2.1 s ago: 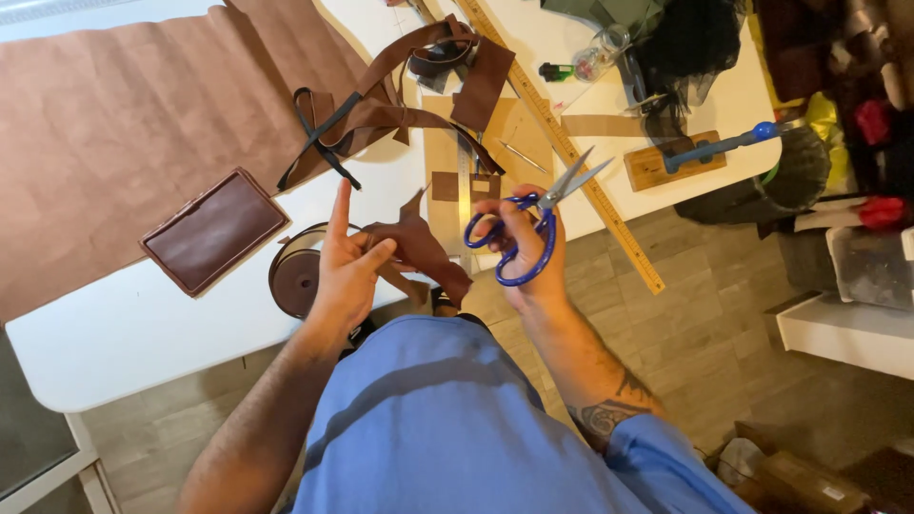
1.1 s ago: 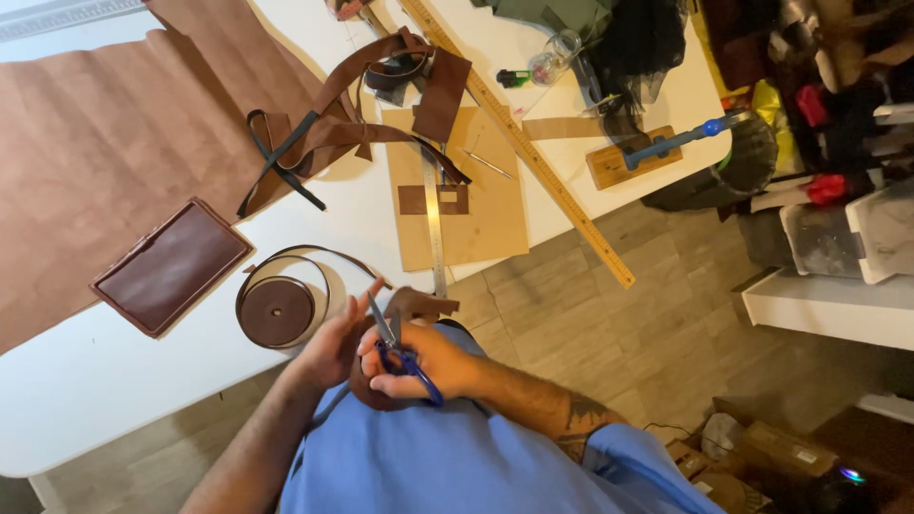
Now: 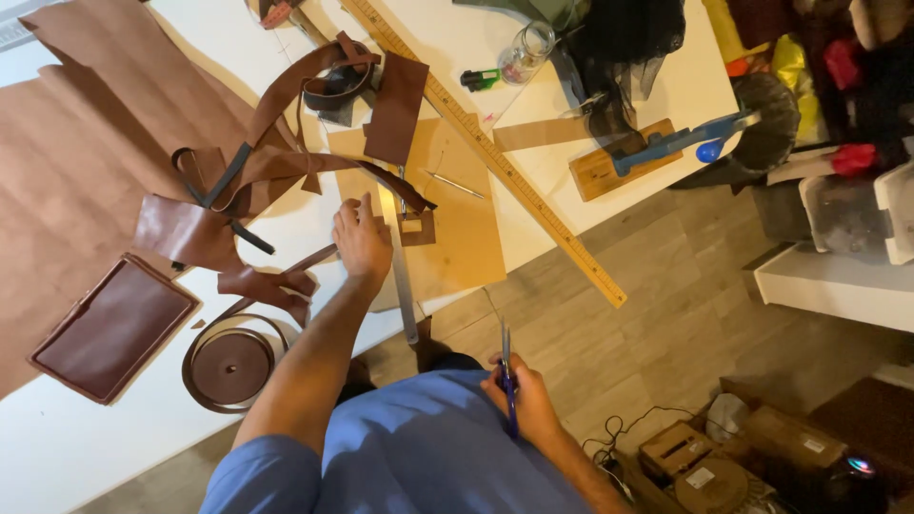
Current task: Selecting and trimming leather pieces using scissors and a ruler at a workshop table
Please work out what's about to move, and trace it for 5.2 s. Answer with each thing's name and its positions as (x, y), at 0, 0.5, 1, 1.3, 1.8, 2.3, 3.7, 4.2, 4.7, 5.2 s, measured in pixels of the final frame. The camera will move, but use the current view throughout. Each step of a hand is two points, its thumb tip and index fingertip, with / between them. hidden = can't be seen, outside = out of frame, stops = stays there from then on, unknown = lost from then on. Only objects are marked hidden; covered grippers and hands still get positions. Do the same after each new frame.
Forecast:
blue-handled scissors: (508, 383) (536, 343) (523, 332) (508, 339) (465, 380) (388, 412) (359, 418) (365, 432) (369, 490) (350, 502)
large irregular brown leather scrap: (200, 243) (200, 243) (200, 243) (191, 238) (215, 251) (218, 411) (236, 484) (223, 503) outside outside
left hand: (378, 229)/(367, 195) (378, 177)/(353, 150) (367, 249)/(362, 216) (226, 254)/(178, 258) (206, 249)/(156, 238) (201, 410)/(212, 366) (228, 490)/(226, 435) (222, 512)/(224, 461) outside/(195, 447) outside/(217, 438)
right hand: (483, 383)/(489, 363) (512, 346)/(516, 331) (501, 338)/(505, 321) (486, 349)/(490, 330) (442, 392)/(446, 371) (367, 435)/(360, 403) (294, 454)/(312, 393) (306, 466)/(316, 410) outside/(338, 477) outside/(315, 484)

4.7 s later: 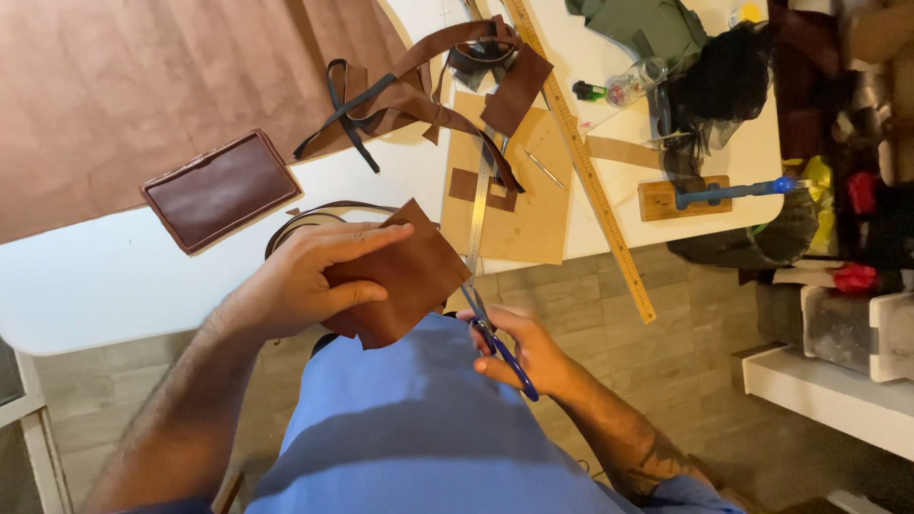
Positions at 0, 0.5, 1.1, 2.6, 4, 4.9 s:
blue-handled scissors: (490, 336) (479, 335) (476, 336) (476, 333) (466, 331) (434, 289)
large irregular brown leather scrap: (403, 278) (409, 283) (407, 286) (406, 289) (404, 318) (387, 293)
left hand: (390, 291)/(407, 228) (397, 298)/(416, 232) (396, 303)/(416, 232) (399, 307)/(427, 230) (404, 335)/(430, 205) (392, 289)/(370, 165)
right hand: (470, 363)/(461, 323) (454, 354)/(447, 318) (454, 350)/(447, 322) (456, 343)/(458, 340) (447, 340)/(452, 339) (413, 294)/(434, 294)

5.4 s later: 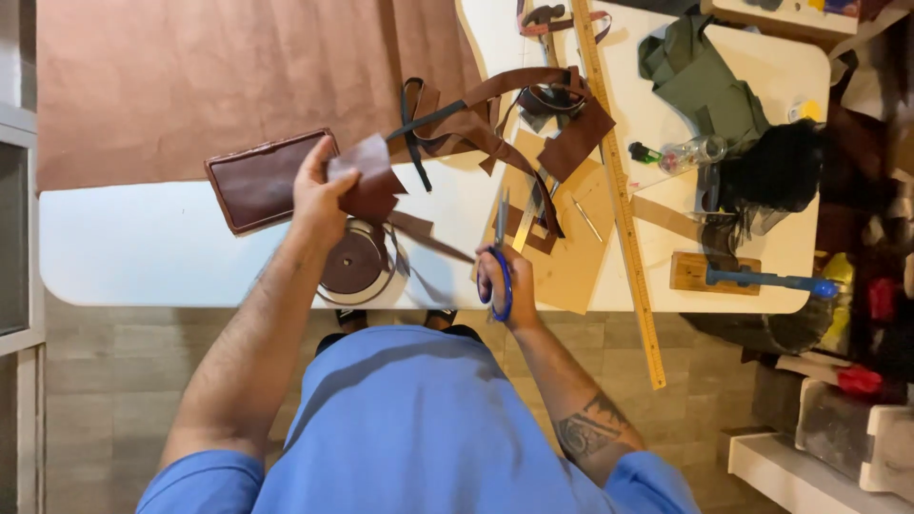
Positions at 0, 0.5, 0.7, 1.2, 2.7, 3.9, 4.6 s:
blue-handled scissors: (498, 264) (514, 329) (528, 342) (544, 324) (520, 334) (557, 308) (547, 317)
large irregular brown leather scrap: (368, 183) (331, 159) stops
small rectangular brown leather strip: (411, 224) (411, 224) (423, 229) (502, 254) (494, 356) (506, 335) (497, 341)
left hand: (360, 176)/(325, 137) (406, 229)/(406, 212) (413, 225)/(415, 218) (482, 254)/(479, 249) (471, 318)/(481, 317) (483, 328)/(491, 289) (471, 326)/(483, 288)
right hand: (484, 252)/(475, 255) (502, 322)/(499, 319) (515, 341)/(514, 335) (523, 319)/(526, 307) (494, 327)/(512, 299) (510, 313)/(536, 285) (502, 323)/(531, 294)

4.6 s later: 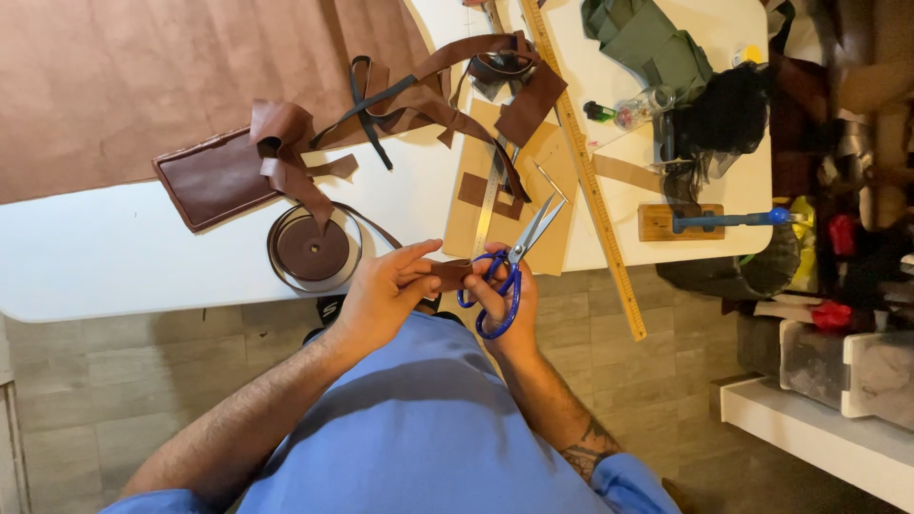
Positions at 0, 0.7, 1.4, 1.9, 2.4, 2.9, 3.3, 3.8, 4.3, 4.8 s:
blue-handled scissors: (510, 266) (512, 266) (515, 270) (488, 273) (517, 265) (506, 287) (512, 281) (511, 291) (499, 293) (502, 288)
small rectangular brown leather strip: (448, 274) (449, 283) (450, 286) (443, 305) (448, 280) (444, 291) (446, 303) (436, 301) (436, 294) (440, 290)
left hand: (435, 282)/(441, 242) (435, 279)/(444, 250) (433, 279)/(446, 270) (435, 296)/(447, 266) (460, 294)/(442, 297) (436, 294)/(419, 297) (420, 305)/(412, 322) (396, 273)/(406, 241) (426, 285)/(429, 282) (427, 287)/(430, 283)
right hand: (465, 276)/(492, 246) (466, 278)/(493, 246) (468, 278)/(493, 250) (443, 299)/(463, 255) (463, 271)/(492, 238) (455, 298)/(477, 258) (484, 298)/(485, 267) (456, 308)/(481, 270) (445, 315)/(472, 271) (452, 297)/(476, 266)

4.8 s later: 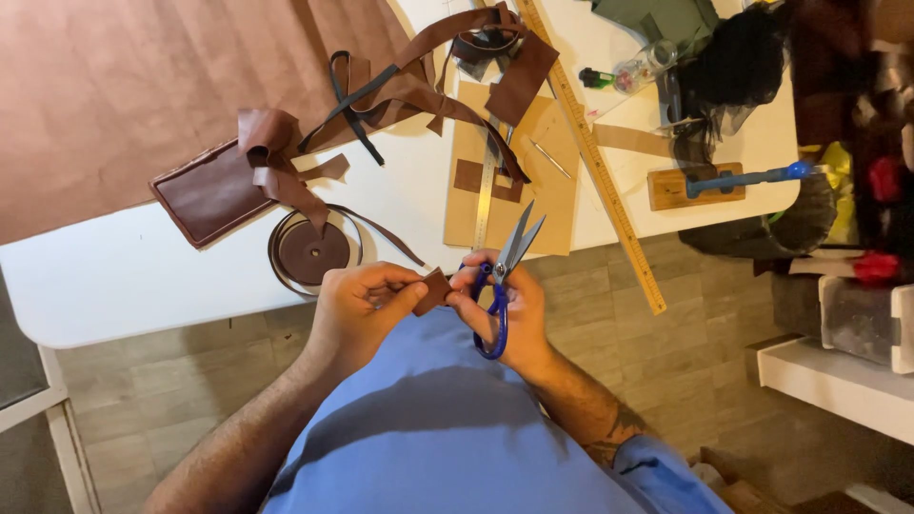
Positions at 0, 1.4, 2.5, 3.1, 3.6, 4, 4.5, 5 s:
blue-handled scissors: (496, 281) (433, 290) (437, 289) (438, 286) (434, 283) (471, 252) (483, 261) (471, 285)
small rectangular brown leather strip: (431, 290) (399, 231) (402, 234) (408, 243) (407, 247) (394, 247) (414, 281) (404, 264)
left hand: (417, 289)/(420, 284) (392, 237)/(386, 256) (399, 237)/(392, 256) (406, 246)/(395, 263) (406, 248)/(395, 267) (395, 254)/(391, 267) (415, 288)/(414, 278) (395, 272)/(395, 274)
right hand: (445, 296)/(467, 261) (406, 305)/(404, 265) (408, 292)/(408, 292) (409, 281)/(410, 283) (407, 277)/(410, 286) (453, 256)/(444, 235) (433, 272)/(451, 235) (450, 297)/(437, 265)

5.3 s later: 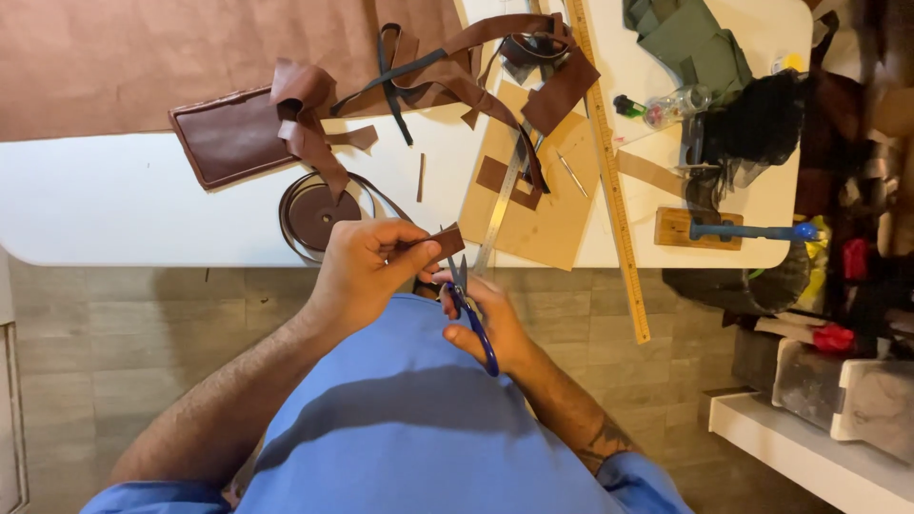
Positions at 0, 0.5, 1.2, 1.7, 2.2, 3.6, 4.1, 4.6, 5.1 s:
blue-handled scissors: (467, 310) (455, 295) (453, 287) (471, 234) (452, 199) hidden hidden hidden hidden
small rectangular brown leather strip: (444, 243) (441, 254) (433, 244) (359, 235) (310, 237) outside outside outside outside
left hand: (429, 247)/(432, 251) (428, 258)/(434, 264) (421, 249)/(428, 252) (349, 236)/(360, 220) (301, 251)/(303, 210) outside outside outside outside
right hand: (442, 333)/(433, 279) (430, 305)/(432, 292) (429, 291)/(431, 285) (453, 231)/(454, 219) (451, 211)/(465, 182) unknown

